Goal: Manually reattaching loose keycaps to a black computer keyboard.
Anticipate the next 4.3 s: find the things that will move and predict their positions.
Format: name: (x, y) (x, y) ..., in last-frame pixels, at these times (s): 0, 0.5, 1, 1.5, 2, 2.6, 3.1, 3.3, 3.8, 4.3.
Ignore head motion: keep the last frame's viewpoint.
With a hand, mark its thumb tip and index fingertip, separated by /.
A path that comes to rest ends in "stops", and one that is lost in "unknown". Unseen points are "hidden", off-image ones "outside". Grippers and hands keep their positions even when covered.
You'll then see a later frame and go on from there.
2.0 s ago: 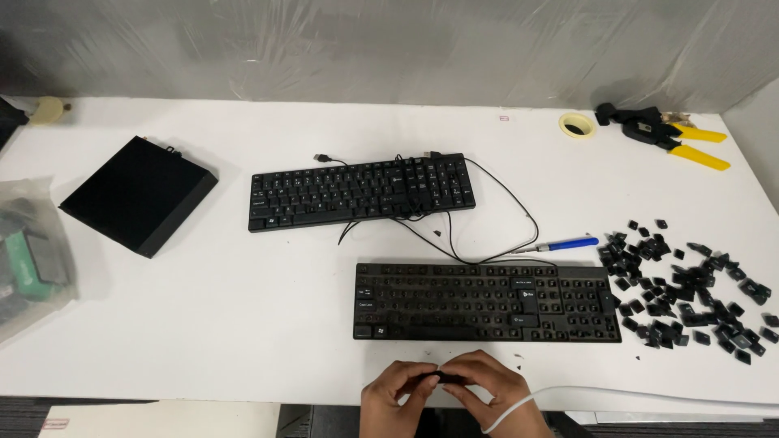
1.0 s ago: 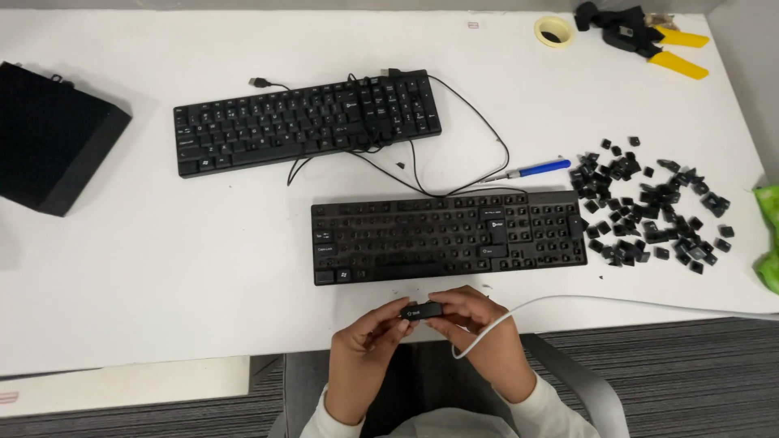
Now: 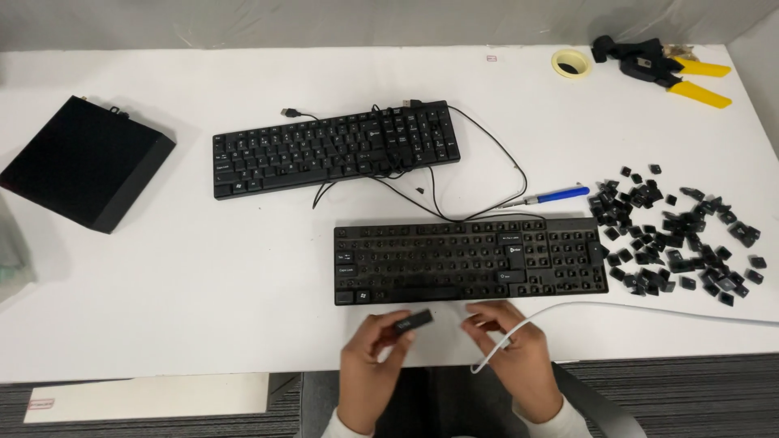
long black Shift keycap: (413, 321) (370, 284) (382, 289) (377, 287) (376, 287) (378, 283) (493, 276) (503, 276) stops
shorter black Shift keycap: (510, 276) (510, 276) (517, 272) (506, 274) (507, 260) (498, 274) (473, 319) stops
left hand: (418, 339)/(415, 317) (375, 292)/(366, 276) (391, 297)/(383, 280) (386, 296)/(378, 278) (383, 294)/(375, 278) (382, 294)/(375, 276) (488, 292)/(486, 272) (492, 289)/(492, 270) (482, 285)/(492, 267) (489, 289)/(489, 273)
right hand: (467, 329)/(470, 307) (505, 285)/(536, 273) (499, 278)/(535, 270) (494, 275)/(519, 276) (502, 275)/(520, 283) (499, 286)/(502, 271) (501, 304)/(508, 285) (508, 287)/(518, 264) (506, 286)/(510, 271) (507, 286)/(510, 278)

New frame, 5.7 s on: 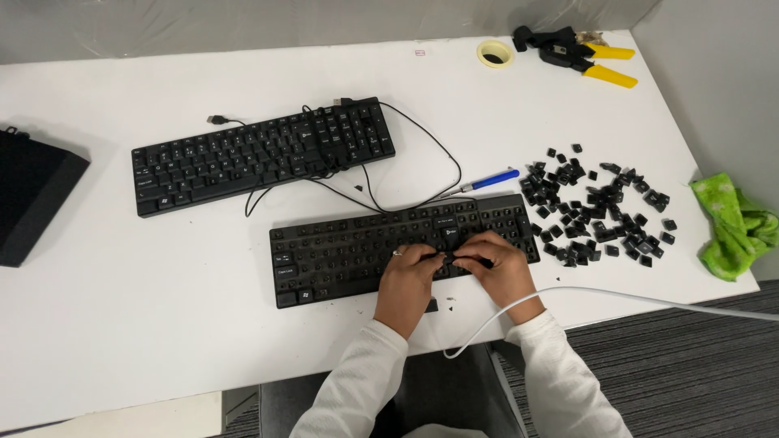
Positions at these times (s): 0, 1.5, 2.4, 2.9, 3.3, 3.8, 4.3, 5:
shorter black Shift keycap: (431, 305) (431, 305) (431, 305) (427, 299) (388, 318) (381, 327) (377, 328) (384, 318)
left hand: (433, 268)/(441, 255) (431, 280)/(439, 260) (320, 304)/(312, 278) (318, 320)/(314, 294) (383, 332)/(380, 307) (377, 336)/(378, 321) (379, 329)/(373, 328) (373, 326)/(371, 319)
right hand: (456, 263)/(457, 251) (463, 269)/(455, 259) (454, 297)/(450, 282) (430, 311)/(429, 286) (397, 330)/(389, 300) (390, 332)/(380, 310) (384, 340)/(379, 316) (399, 323)/(390, 303)

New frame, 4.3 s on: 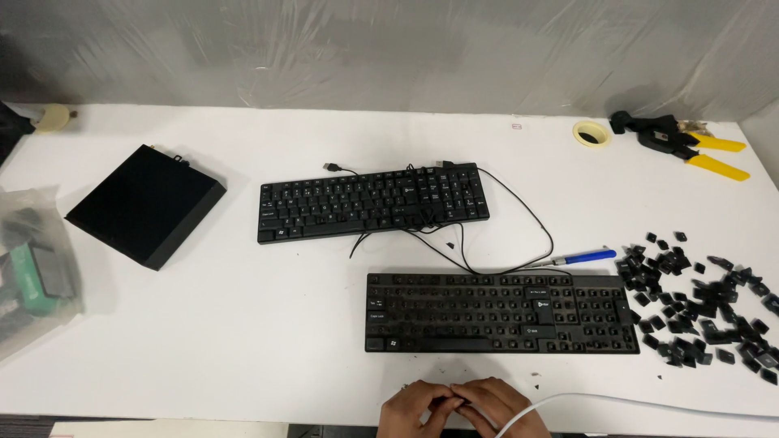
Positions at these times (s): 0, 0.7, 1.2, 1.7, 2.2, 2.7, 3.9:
shorter black Shift keycap: (452, 397) (456, 386) (458, 386) (452, 394) (569, 336) (634, 345) (622, 350)
left hand: (455, 399)/(449, 396) (450, 394)/(449, 385) (441, 391)/(447, 383) (449, 399)/(444, 393) (373, 351)/(355, 324) (373, 350)/(358, 327) (381, 351)/(357, 326)
right hand: (459, 411)/(457, 385) (468, 395)/(461, 370) (467, 394)/(463, 378) (461, 404)/(458, 384) (576, 340)/(583, 328) (631, 346)/(641, 348) (658, 351)/(661, 340)

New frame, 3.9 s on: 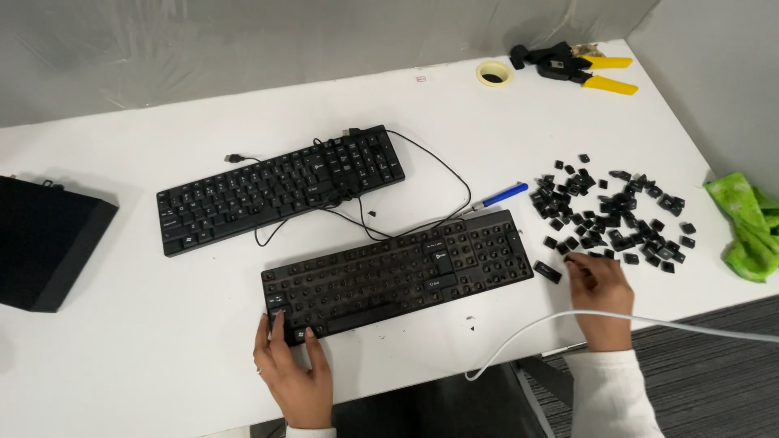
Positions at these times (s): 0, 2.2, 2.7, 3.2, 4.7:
small black keycap: hidden hidden (655, 244) (596, 247) (397, 344)
right hand: (570, 266)/(572, 256) (596, 255)/(608, 237) (638, 243)/(643, 228) (587, 256)/(594, 242) (409, 356)/(399, 338)

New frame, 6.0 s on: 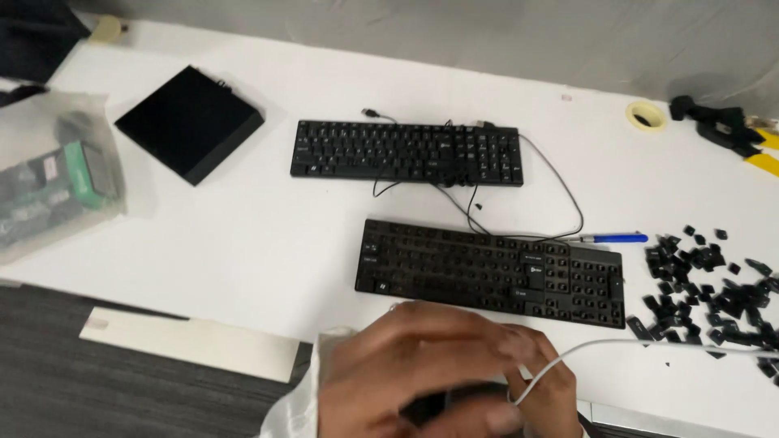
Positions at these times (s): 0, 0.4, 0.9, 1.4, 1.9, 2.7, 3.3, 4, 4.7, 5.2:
small black keycap: (478, 342) (494, 336) (495, 331) (494, 332) (505, 348) (500, 337) (510, 323) (528, 321) (520, 321) (515, 324)
left hand: (485, 362)/(486, 321) (509, 354)/(504, 296) (427, 239)/(422, 221) (348, 252)/(338, 234) (292, 261)/(273, 241) (361, 283)/(336, 255) (416, 308)/(367, 262) stops
right hand: (499, 356)/(497, 336) (502, 350)/(504, 329) (504, 347)/(506, 327) (506, 348)/(507, 328) (518, 360)/(520, 346) (511, 355)/(512, 335) (516, 338)/(521, 318) (532, 337)/(539, 316) (525, 337)/(528, 313) (518, 336)/(521, 314)

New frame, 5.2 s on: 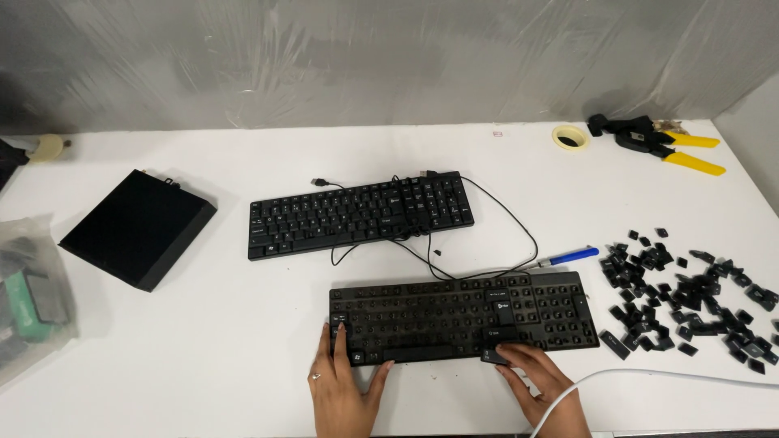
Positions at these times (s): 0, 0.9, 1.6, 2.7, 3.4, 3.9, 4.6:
small black keycap: (493, 356) (499, 352) (502, 354) (495, 353) (495, 355) (492, 353) (520, 338)
left hand: (389, 363)/(336, 324) (390, 364)/(339, 331) (390, 367)/(340, 332) (391, 367)/(341, 329) (391, 365)/(341, 329) (384, 362)/(335, 326) (353, 266)/(326, 233)
right hand: (499, 368)/(497, 344) (505, 367)/(517, 330) (508, 369)/(526, 326) (503, 370)/(516, 328) (502, 369)/(509, 333) (501, 368)/(506, 332) (529, 346)/(538, 315)

